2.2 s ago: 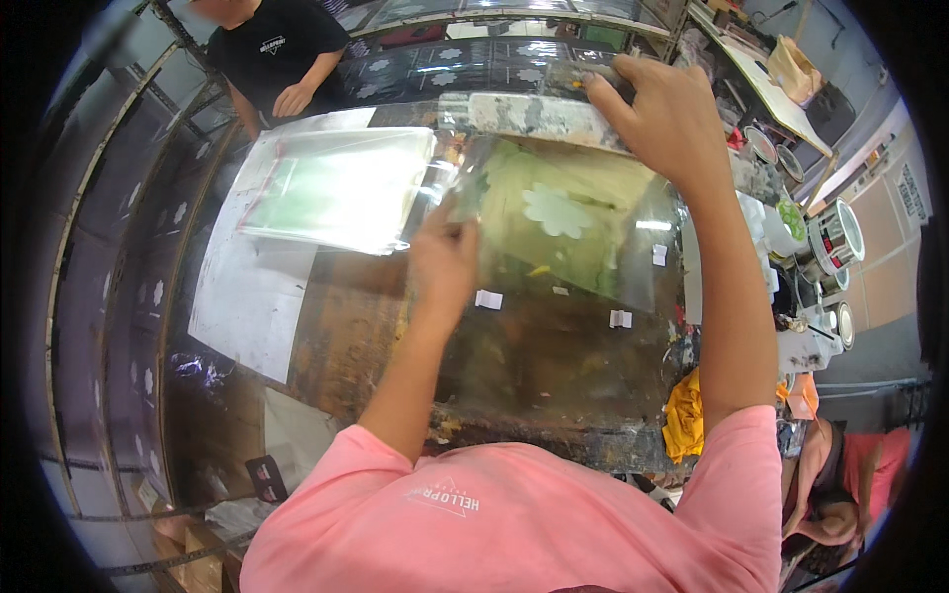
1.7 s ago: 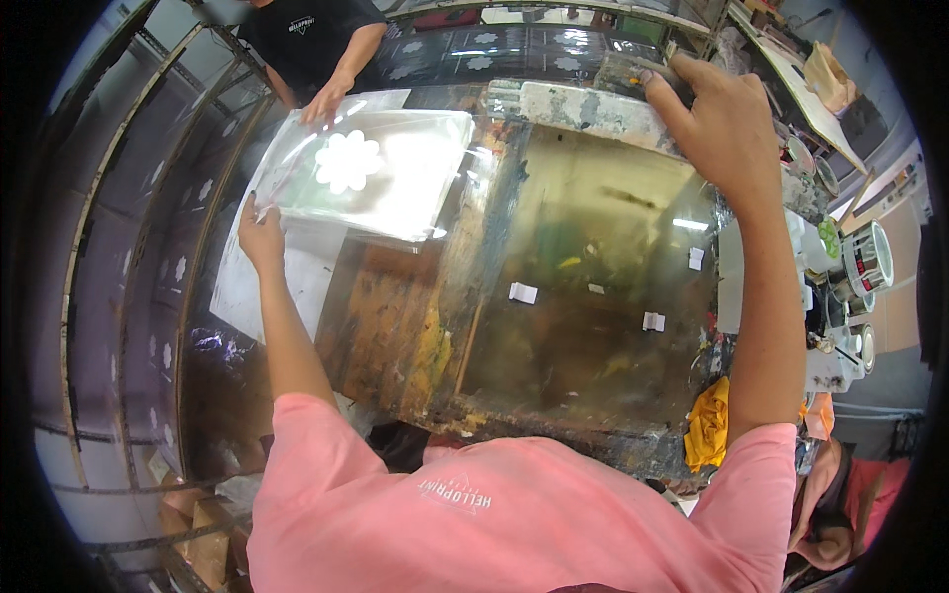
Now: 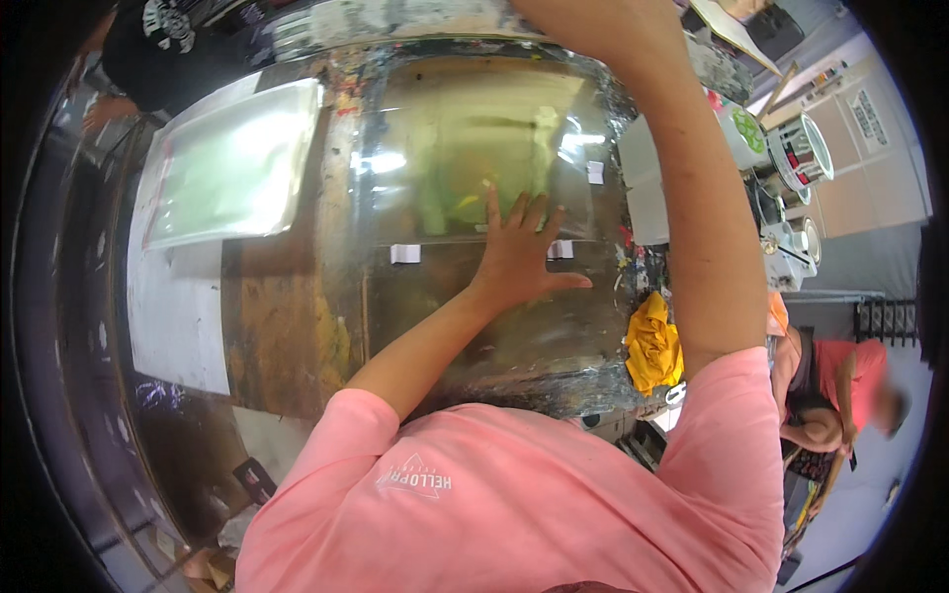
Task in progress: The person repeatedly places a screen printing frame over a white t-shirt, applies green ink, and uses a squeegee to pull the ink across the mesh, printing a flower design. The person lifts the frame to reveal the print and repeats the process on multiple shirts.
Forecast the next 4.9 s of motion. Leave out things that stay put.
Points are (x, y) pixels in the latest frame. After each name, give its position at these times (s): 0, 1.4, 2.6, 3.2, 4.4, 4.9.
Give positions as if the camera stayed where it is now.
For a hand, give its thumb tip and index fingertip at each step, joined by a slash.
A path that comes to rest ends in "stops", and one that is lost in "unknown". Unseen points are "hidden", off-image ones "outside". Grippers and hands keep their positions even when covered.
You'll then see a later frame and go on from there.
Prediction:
screen printing frame: (460, 18) (491, 152) (493, 142) (493, 43) (466, 18) (465, 11)
wooden squeegee: hidden (502, 223) (503, 219) outside outside outside
clear plastic sheet: (477, 175) hidden hidden (488, 167) (250, 149) (171, 139)
left hand: (583, 283)/(554, 205) (433, 285)/(379, 227) (431, 265)/(370, 214) (382, 221)/(335, 199) (170, 199)/(174, 208) (260, 211)/(245, 189)
right hand: outside (490, 239)/(492, 213) (487, 232)/(507, 209) outside/(525, 1) outside outside

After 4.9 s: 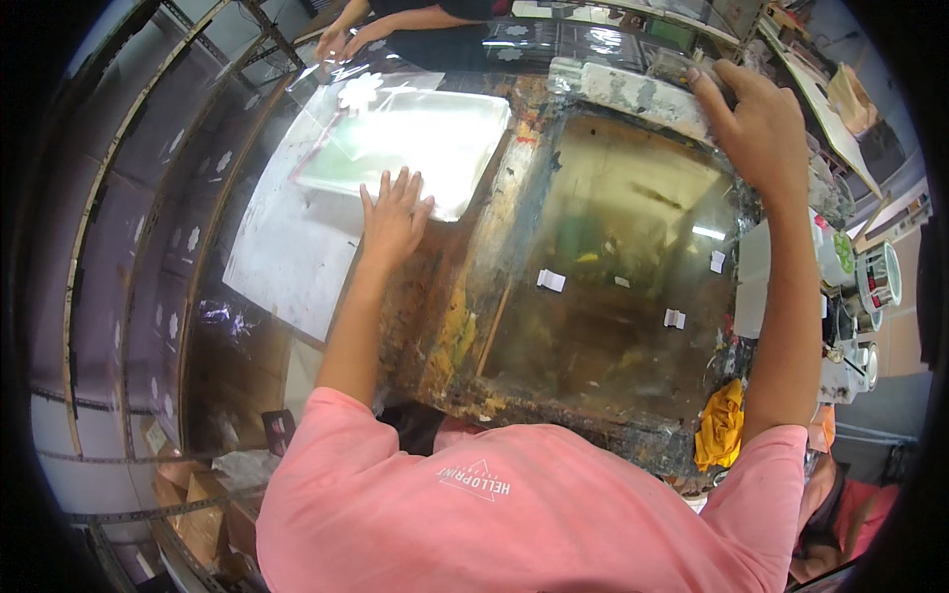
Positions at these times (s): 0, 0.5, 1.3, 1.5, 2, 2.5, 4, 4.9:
screen printing frame: (667, 101) (664, 105) (685, 110) (684, 109) (667, 116) (646, 209) (641, 209) (680, 119)
wooden squeegee: (697, 71) (697, 73) hidden hidden hidden (644, 264) (638, 270) (672, 178)
clear plastic sheet: (408, 154) (462, 145) (627, 236) (626, 235) (626, 234) hidden hidden (657, 226)
left hand: (424, 196)/(413, 171) (489, 187)/(484, 179) (668, 356)/(671, 284) (670, 356)/(671, 285) (653, 286)/(632, 218) (575, 288)/(541, 232) (564, 305)/(525, 242) (539, 262)/(511, 231)
right hand: (692, 77)/(718, 81) (690, 75)/(713, 74) (693, 61)/(719, 92) (691, 63)/(719, 92) (688, 88)/(718, 81) (631, 269)/(648, 248) (621, 271)/(642, 259) (695, 77)/(722, 110)

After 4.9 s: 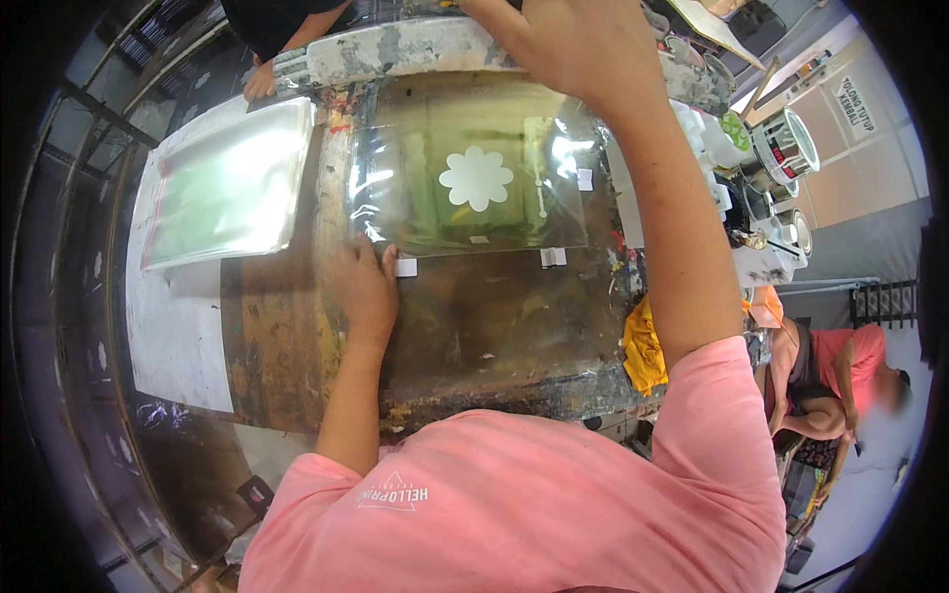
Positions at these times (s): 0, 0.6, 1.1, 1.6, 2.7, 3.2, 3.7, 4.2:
screen printing frame: (467, 44) (452, 58) (453, 40) (448, 34) (465, 33) (470, 44) (443, 46) (481, 160)
wooden squeegee: (489, 114) outside outside outside hidden hidden hidden (491, 229)
clear plastic sheet: (476, 179) (471, 185) (348, 142) (225, 150) (225, 150) hidden hidden hidden
clear plastic sheet: (230, 184) (230, 184) (230, 189) (230, 194) (431, 178) (472, 191) (458, 191) hidden
left hand: (393, 249)/(355, 229) (392, 208)/(384, 212) (222, 176)/(224, 178) (248, 231)/(223, 212) (536, 267)/(492, 197) (564, 291)/(530, 214) (524, 246)/(480, 191) (431, 284)/(376, 235)
right hand: outside/(525, 16) (464, 4)/(513, 6) outside outside outside outside outside/(503, 2) (481, 242)/(497, 222)

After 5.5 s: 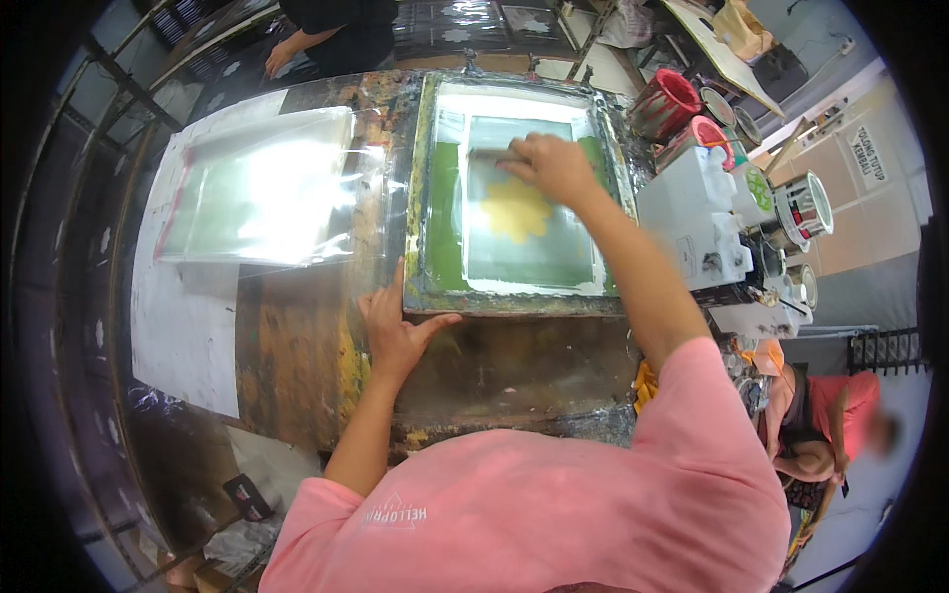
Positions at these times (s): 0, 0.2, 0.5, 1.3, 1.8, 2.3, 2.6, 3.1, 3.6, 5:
screen printing frame: (519, 193) (518, 192) (537, 178) (518, 75) (521, 76) (520, 75) (518, 82) (541, 75) (539, 85) (518, 199)
wooden squeegee: (519, 157) (526, 248) (543, 233) (555, 24) (553, 27) (561, 32) (553, 33) hidden hidden (518, 170)
clear plastic sheet: hidden hidden hidden (519, 215) (318, 185) (231, 162) (231, 162) (231, 162) hidden hidden
clear plastic sheet: (282, 190) (282, 190) (282, 190) (282, 190) (278, 190) (275, 189) (321, 189) (491, 211) (503, 223) hidden
left hand: (458, 320)/(400, 259) (455, 312)/(398, 255) (450, 260)/(386, 210) (477, 238)/(435, 207) (222, 230)/(196, 213) (323, 263)/(308, 217) (388, 247)/(394, 214) (578, 323)/(557, 241) (591, 334)/(573, 252) (457, 327)/(406, 271)
right hand: (502, 167)/(521, 157) (508, 255)/(531, 239) (526, 238)/(552, 217) (557, 25)/(597, 45) (556, 31)/(586, 23) (553, 35)/(584, 29) (550, 37)/(595, 47) (552, 17)/(590, 43) (556, 9)/(594, 33) (499, 187)/(509, 170)

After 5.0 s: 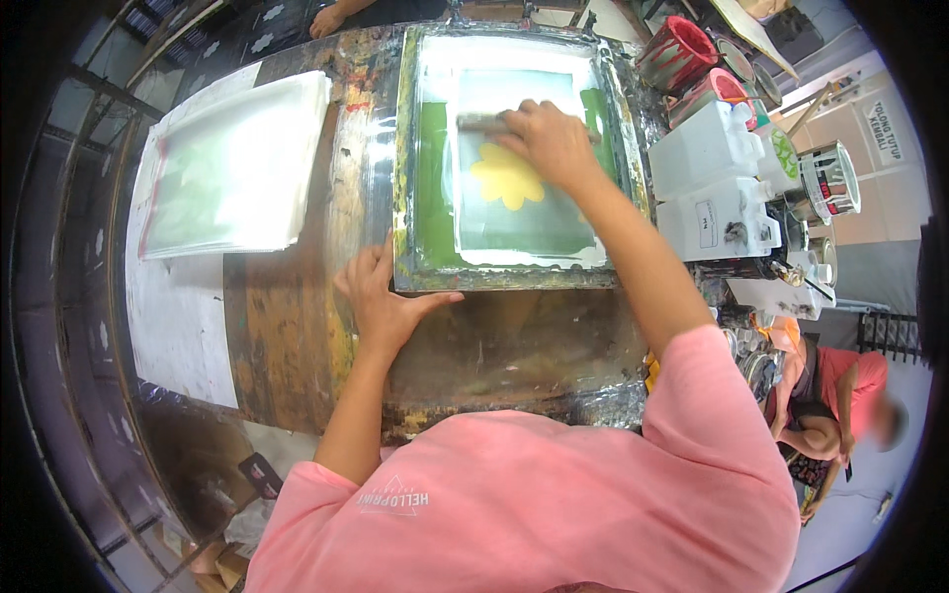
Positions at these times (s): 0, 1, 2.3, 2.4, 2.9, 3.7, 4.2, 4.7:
screen printing frame: (516, 157) (527, 152) (510, 20) (511, 22) (507, 21) (522, 21) (539, 23) (520, 25)
wooden squeegee: (516, 125) (533, 231) outside outside outside outside hidden hidden
clear plastic sheet: hidden hidden (415, 146) (370, 131) (242, 128) hidden hidden hidden
clear plastic sheet: (237, 169) (237, 169) (237, 169) (237, 169) (230, 172) (294, 155) (495, 164) (498, 176)
left hand: (455, 300)/(397, 242) (449, 270)/(382, 217) (247, 170)/(261, 164) (214, 174)/(227, 170) (235, 215)/(208, 199) (361, 194)/(360, 185) (578, 296)/(556, 207) (584, 311)/(567, 229)
right hand: (495, 144)/(506, 125) (517, 244)/(540, 222) outside outside outside outside outside outside

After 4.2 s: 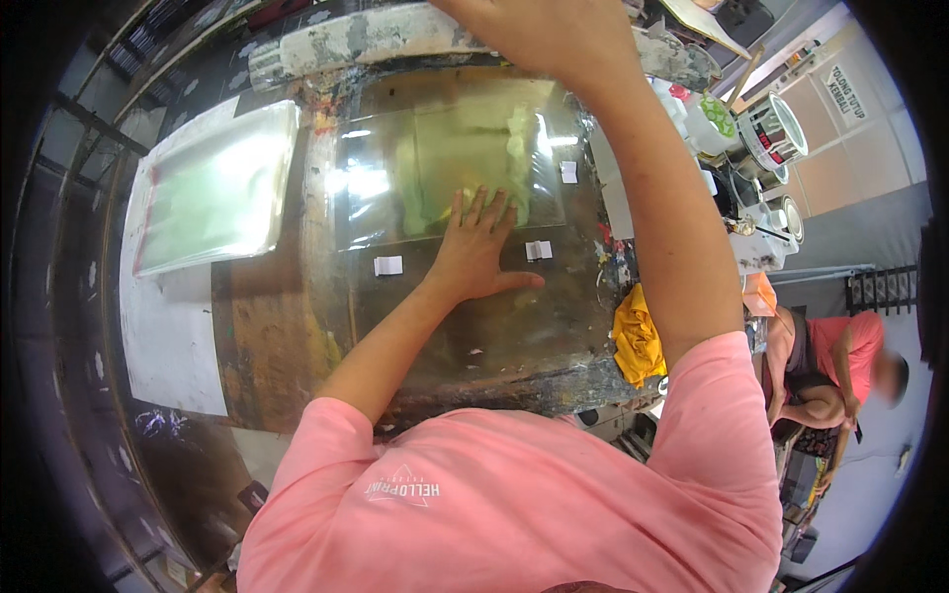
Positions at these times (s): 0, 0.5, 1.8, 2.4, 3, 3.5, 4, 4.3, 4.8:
screen printing frame: (445, 33) (434, 37) (464, 152) (464, 154) (468, 162) (470, 155) (465, 156) (467, 134) (459, 52)
wooden squeegee: hidden hidden (455, 72) (482, 232) (476, 206) (464, 88) (486, 231) (477, 175) (452, 1)
left hand: (537, 282)/(509, 203) (545, 296)/(521, 221) (422, 294)/(358, 237) (416, 282)/(359, 232) (414, 297)/(362, 244) (416, 290)/(359, 238) (411, 278)/(355, 232) (378, 219)/(319, 186) (412, 270)/(350, 239)
right hand: outside outside (452, 74)/(448, 60) (469, 245)/(483, 225) (466, 222)/(469, 201) (445, 96)/(462, 84) (467, 239)/(488, 217) (467, 176)/(488, 158) outside/(494, 8)

